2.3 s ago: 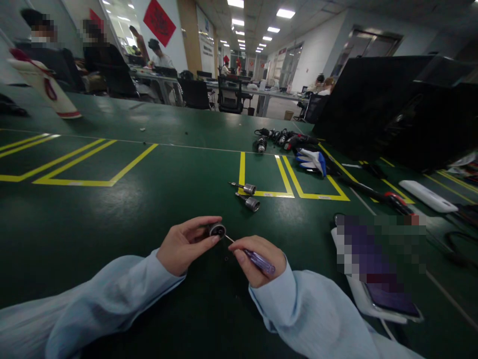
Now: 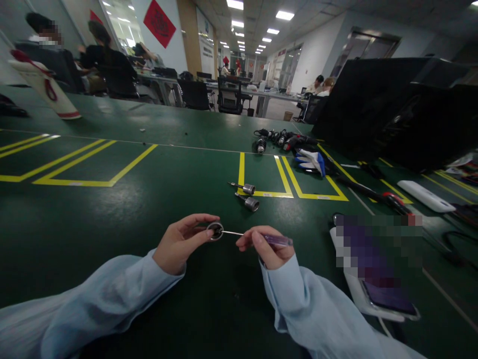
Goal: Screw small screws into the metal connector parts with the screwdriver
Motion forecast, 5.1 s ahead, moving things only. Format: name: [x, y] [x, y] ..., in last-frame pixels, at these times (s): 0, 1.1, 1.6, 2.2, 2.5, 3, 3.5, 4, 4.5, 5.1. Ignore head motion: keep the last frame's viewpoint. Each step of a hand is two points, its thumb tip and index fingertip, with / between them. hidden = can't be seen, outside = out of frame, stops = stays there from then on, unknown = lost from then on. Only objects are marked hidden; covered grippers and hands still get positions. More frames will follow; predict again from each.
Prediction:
purple-handled screwdriver: [263, 237] [242, 270] [242, 271] [252, 258] [251, 262] [249, 259] [262, 235] [249, 261] [247, 266] [244, 269]
left hand: [217, 232]/[217, 219] [218, 235]/[219, 224] [217, 236]/[219, 226] [217, 233]/[218, 221] [218, 233]/[219, 222] [218, 234]/[219, 221] [218, 234]/[216, 218] [220, 238]/[219, 221] [219, 238]/[217, 223] [217, 238]/[215, 231]
right hand: [252, 234]/[245, 237] [229, 267]/[221, 260] [227, 268]/[219, 260] [239, 259]/[246, 279] [237, 263]/[246, 281] [236, 263]/[243, 281] [256, 228]/[252, 239] [236, 258]/[226, 255] [234, 260]/[225, 258] [228, 267]/[219, 261]

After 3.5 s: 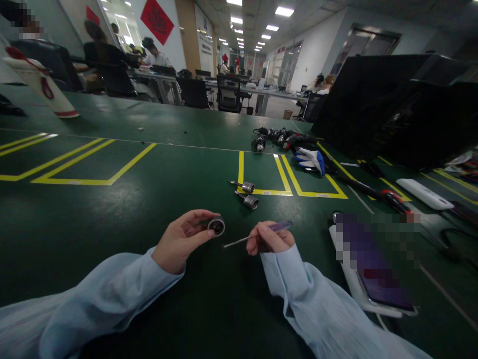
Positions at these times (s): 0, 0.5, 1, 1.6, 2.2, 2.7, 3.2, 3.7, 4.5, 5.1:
purple-handled screwdriver: [262, 233] [249, 258] [247, 264] [244, 267] [241, 270] [254, 230] [256, 204] [245, 240] [251, 234] [254, 229]
cylindrical metal connector: [216, 226] [219, 231] [219, 229] [219, 233] [218, 234] [169, 180] [162, 172] [171, 166] stops
cylindrical metal connector: [249, 201] [249, 201] [249, 201] [249, 201] [249, 201] [249, 201] [249, 201] [233, 241] [222, 228] [214, 217]
left hand: [218, 232]/[216, 216] [220, 236]/[219, 220] [219, 236]/[217, 221] [217, 236]/[215, 229] [216, 235]/[215, 233] [175, 180]/[172, 171] [171, 173]/[165, 163] [221, 252]/[234, 239] [212, 235]/[225, 242] [212, 227]/[218, 211]
right hand: [256, 226]/[252, 236] [236, 255]/[226, 253] [234, 257]/[225, 256] [228, 265]/[219, 258] [229, 266]/[219, 261] [246, 227]/[240, 222] [251, 208]/[250, 199] [224, 250]/[232, 236] [241, 231]/[236, 226] [245, 225]/[241, 233]

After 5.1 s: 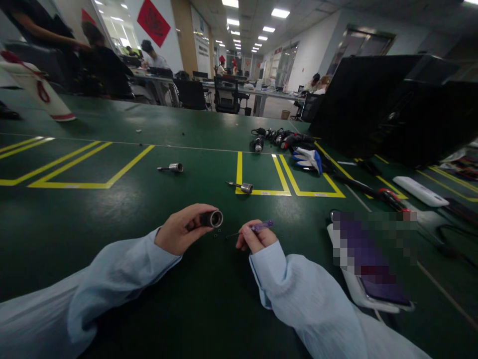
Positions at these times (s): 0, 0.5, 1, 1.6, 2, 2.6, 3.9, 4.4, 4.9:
purple-handled screwdriver: [252, 229] [253, 229] [244, 239] [236, 256] [246, 231] [244, 235] [245, 235] [255, 236] [241, 254]
right hand: [243, 226]/[240, 233] [242, 223]/[240, 233] [231, 238]/[224, 240] [224, 251]/[214, 254] [236, 221]/[231, 233] [233, 229]/[228, 240] [235, 229]/[230, 243] [246, 228]/[237, 243] [228, 250]/[219, 255]

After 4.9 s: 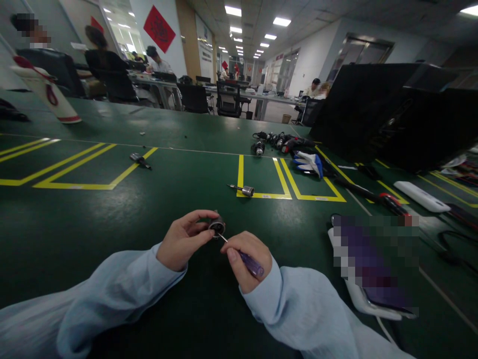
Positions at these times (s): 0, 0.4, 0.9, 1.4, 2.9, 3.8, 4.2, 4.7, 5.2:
purple-handled screwdriver: [243, 257] [240, 264] [247, 237] [248, 245] [239, 255] [238, 258] [237, 259] [235, 262] [233, 261]
cylindrical metal connector: [217, 227] [214, 231] [202, 217] [205, 217] [213, 228] stops
left hand: [218, 233]/[217, 216] [216, 233]/[221, 220] [208, 216]/[209, 207] [209, 218]/[210, 207] [218, 229]/[220, 217] stops
right hand: [230, 253]/[220, 257] [227, 259]/[218, 262] [235, 231]/[230, 243] [233, 238]/[233, 257] [228, 251]/[218, 253] [226, 255]/[216, 257] stops

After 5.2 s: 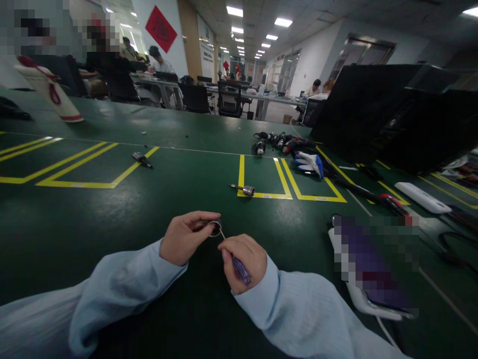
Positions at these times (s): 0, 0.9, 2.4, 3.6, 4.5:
purple-handled screwdriver: [235, 259] [233, 205] [225, 203] [224, 205] [225, 208]
cylindrical metal connector: [214, 228] [135, 173] [199, 201] [201, 205] [203, 206]
left hand: [219, 226]/[221, 216] [149, 175]/[138, 171] [212, 205]/[204, 206] stops
right hand: [227, 254]/[216, 254] [226, 189]/[222, 205] [220, 196]/[215, 205] [221, 196]/[217, 205] [216, 200]/[214, 209]

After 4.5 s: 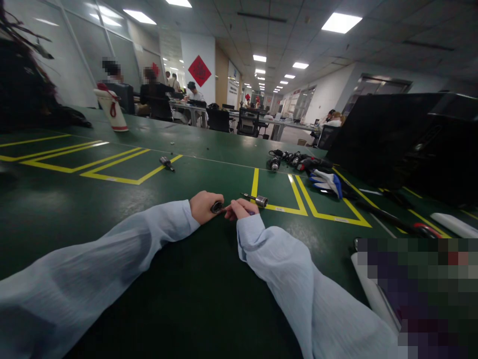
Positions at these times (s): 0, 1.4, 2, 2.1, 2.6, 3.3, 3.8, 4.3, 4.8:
cylindrical metal connector: [217, 206] [215, 205] [215, 205] [216, 207] [214, 206] [213, 203] [213, 203] [210, 198] [215, 205]

